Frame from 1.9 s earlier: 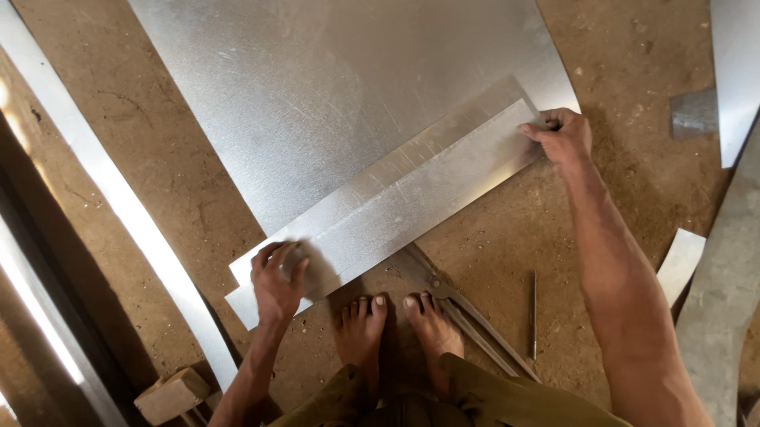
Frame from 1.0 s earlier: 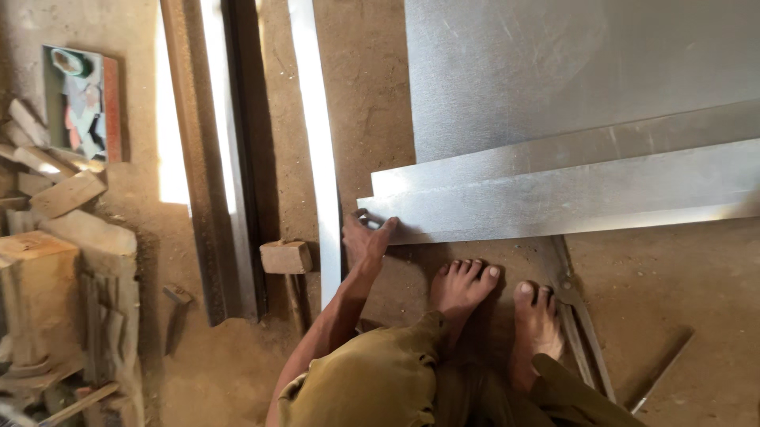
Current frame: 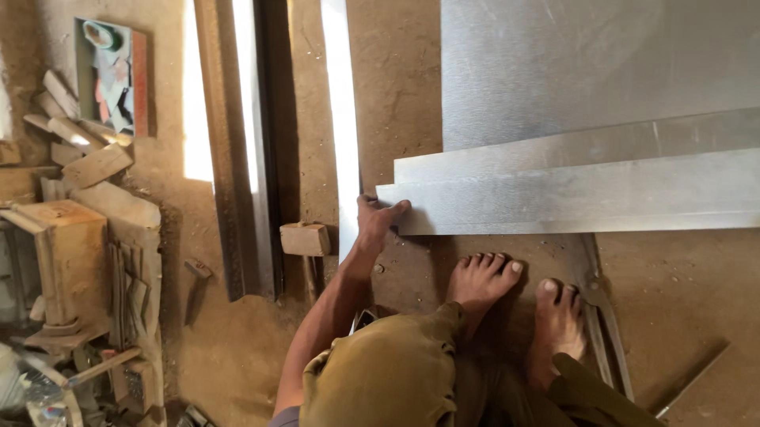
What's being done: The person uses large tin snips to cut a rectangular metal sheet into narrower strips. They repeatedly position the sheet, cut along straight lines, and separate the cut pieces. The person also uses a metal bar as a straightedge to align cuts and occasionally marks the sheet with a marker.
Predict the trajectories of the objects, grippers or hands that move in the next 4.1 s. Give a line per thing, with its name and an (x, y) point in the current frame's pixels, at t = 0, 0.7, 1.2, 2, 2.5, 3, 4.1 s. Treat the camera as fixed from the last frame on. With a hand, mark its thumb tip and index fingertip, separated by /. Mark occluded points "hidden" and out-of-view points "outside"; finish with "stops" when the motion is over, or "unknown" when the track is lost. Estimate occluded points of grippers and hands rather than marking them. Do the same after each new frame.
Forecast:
narrow metal template strip: (582, 196) (653, 183) outside (611, 157) (633, 169) (653, 173) (565, 173)
wide metal strip: (582, 152) (665, 143) outside outside stops
thin metal scribe: (692, 380) (692, 380) (692, 380) (692, 380) (691, 385) (756, 399) outside
left hand: (403, 206)/(377, 201) (423, 190)/(419, 176) (547, 170)/(542, 152) (419, 158)/(413, 153) (435, 167)/(426, 162) (440, 166)/(434, 155) (388, 151)/(385, 146)
right hand: (546, 300)/(561, 281) outside outside outside (658, 400)/(674, 415) outside/(753, 416) (734, 372)/outside

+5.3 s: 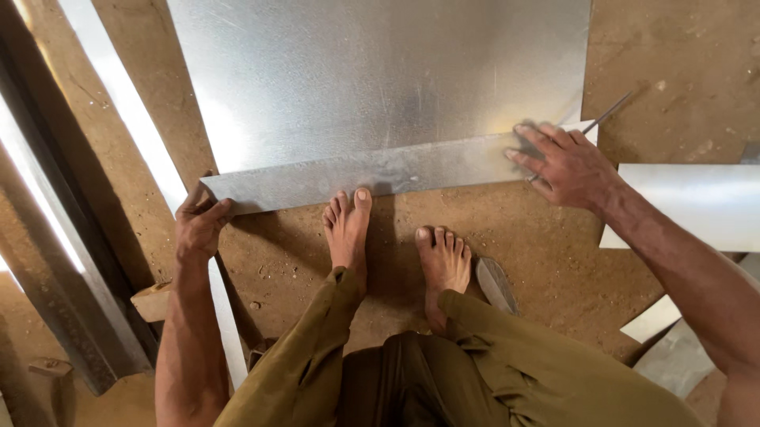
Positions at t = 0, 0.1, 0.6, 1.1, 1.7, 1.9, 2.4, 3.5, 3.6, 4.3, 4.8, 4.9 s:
narrow metal template strip: (398, 170) (398, 170) (412, 169) (420, 166) (384, 138) (386, 144) (441, 237) (420, 191) (421, 192) (422, 257) (403, 164) (399, 167)
thin metal scribe: (590, 127) (583, 130) (598, 122) (616, 134) (611, 214) (586, 249) hidden (558, 239) stops
left hand: (225, 199)/(210, 171) (226, 202)/(210, 173) (237, 209)/(226, 202) (235, 213)/(220, 210) (374, 221)/(371, 202) (374, 200)/(367, 191) (214, 63)/(260, 46) (422, 134)/(418, 104) (422, 133)/(419, 104) (289, 77)/(282, 46) (211, 164)/(196, 164) (219, 172)/(188, 164)
right hand: (528, 179)/(510, 153) (529, 182)/(513, 154) (534, 183)/(512, 149) (540, 187)/(536, 132) (522, 217)/(544, 189) (553, 191)/(540, 184) (614, 201)/(594, 197) (448, 167)/(463, 121) (447, 166)/(461, 120) (622, 144)/(602, 135) (543, 157)/(553, 155) (541, 165)/(548, 167)

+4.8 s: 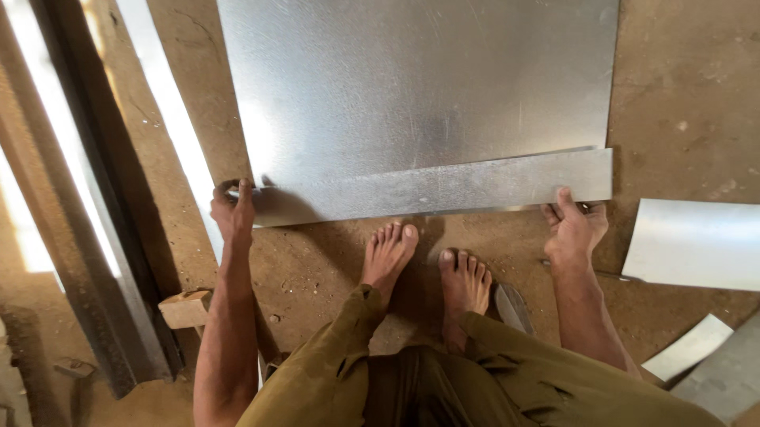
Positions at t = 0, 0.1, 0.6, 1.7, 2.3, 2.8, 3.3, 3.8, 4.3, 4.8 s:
narrow metal template strip: (427, 190) (423, 193) (420, 200) (432, 200) (432, 198) (414, 200) (415, 200) (423, 200) (421, 201) (415, 206)
left hand: (246, 183)/(231, 182) (253, 191)/(225, 182) (262, 206)/(245, 205) (257, 227)/(253, 226) (309, 223)/(295, 210) (382, 231)/(379, 214) (370, 252)/(376, 223) (363, 260)/(383, 215) (356, 242)/(367, 207) (380, 226)/(377, 219)
right hand: (565, 189)/(575, 187) (563, 196)/(569, 198) (579, 211)/(616, 197) (595, 204)/(610, 197) (585, 214)/(587, 211) (578, 215)/(582, 214) (571, 215)/(601, 214) (570, 218)/(584, 215) (572, 220)/(579, 221) (490, 203)/(502, 203)

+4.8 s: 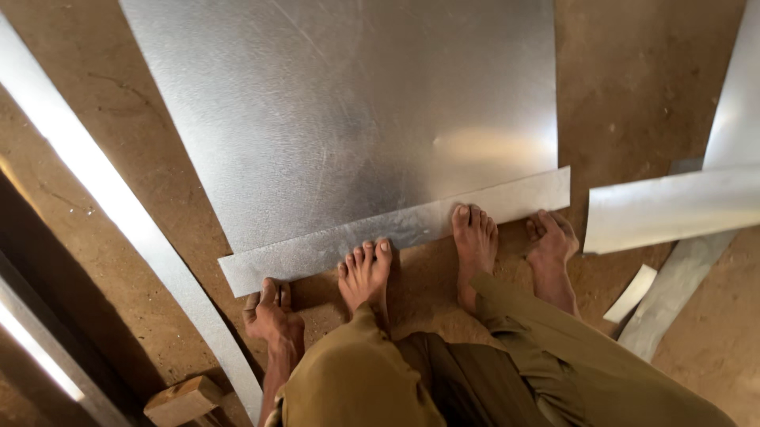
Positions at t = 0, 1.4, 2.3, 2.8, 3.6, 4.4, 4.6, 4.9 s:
narrow metal template strip: (401, 229) (400, 221) (381, 229) (399, 224) (400, 237) (408, 227) (401, 229) (402, 226)
thin metal scribe: hidden hidden (439, 210) (501, 172) (610, 190) hidden hidden hidden
left hand: (373, 256)/(366, 249) (268, 255)/(262, 278) (275, 259)/(267, 282) (377, 241)/(361, 219) (506, 238)/(524, 214) (245, 274)/(222, 275) (249, 271)/(220, 274) (262, 259)/(233, 262)
right hand: (471, 215)/(478, 211) (561, 187)/(561, 183) (394, 220)/(385, 214) (460, 167)/(462, 174) (597, 187)/(595, 184) (459, 213)/(467, 210) (462, 211)/(473, 207) (465, 214)/(484, 212)

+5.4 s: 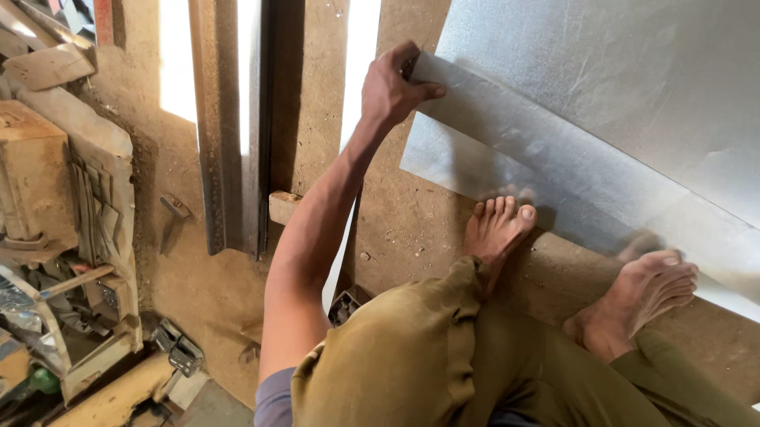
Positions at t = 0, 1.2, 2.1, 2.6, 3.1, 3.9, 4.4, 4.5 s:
narrow metal template strip: (594, 172) (577, 161) (614, 179) (627, 189) (625, 191) (611, 182) (603, 176) (604, 175)
left hand: (439, 92)/(421, 69) (432, 104)/(418, 72) (417, 106)/(402, 79) (395, 98)/(384, 90) (389, 99)/(378, 87) (402, 101)/(390, 82) (410, 105)/(396, 81) (411, 106)/(395, 80)
right hand: (676, 256)/(695, 271) (522, 211)/(510, 198) outside outside outside outside outside outside

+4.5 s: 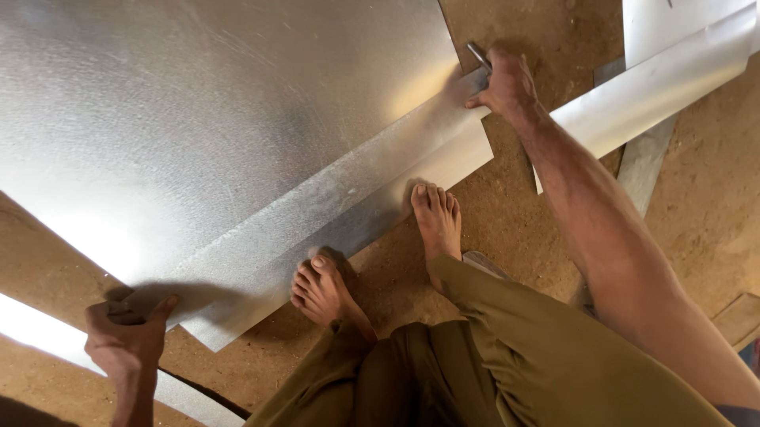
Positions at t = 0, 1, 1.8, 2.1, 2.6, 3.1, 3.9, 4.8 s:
narrow metal template strip: (323, 197) (284, 211) (272, 224) (275, 221) (323, 201) (336, 207) (343, 184) (288, 147)
thin metal scribe: (480, 57) hidden (144, 235) (152, 249) (494, 66) (499, 46) (491, 72) hidden
left hand: (165, 303)/(128, 306) (177, 271)/(124, 273) (238, 240)/(174, 256) (249, 239)/(172, 261) (252, 256)/(181, 276) (247, 265)/(164, 292) (180, 284)/(136, 294) (142, 238)/(83, 242)

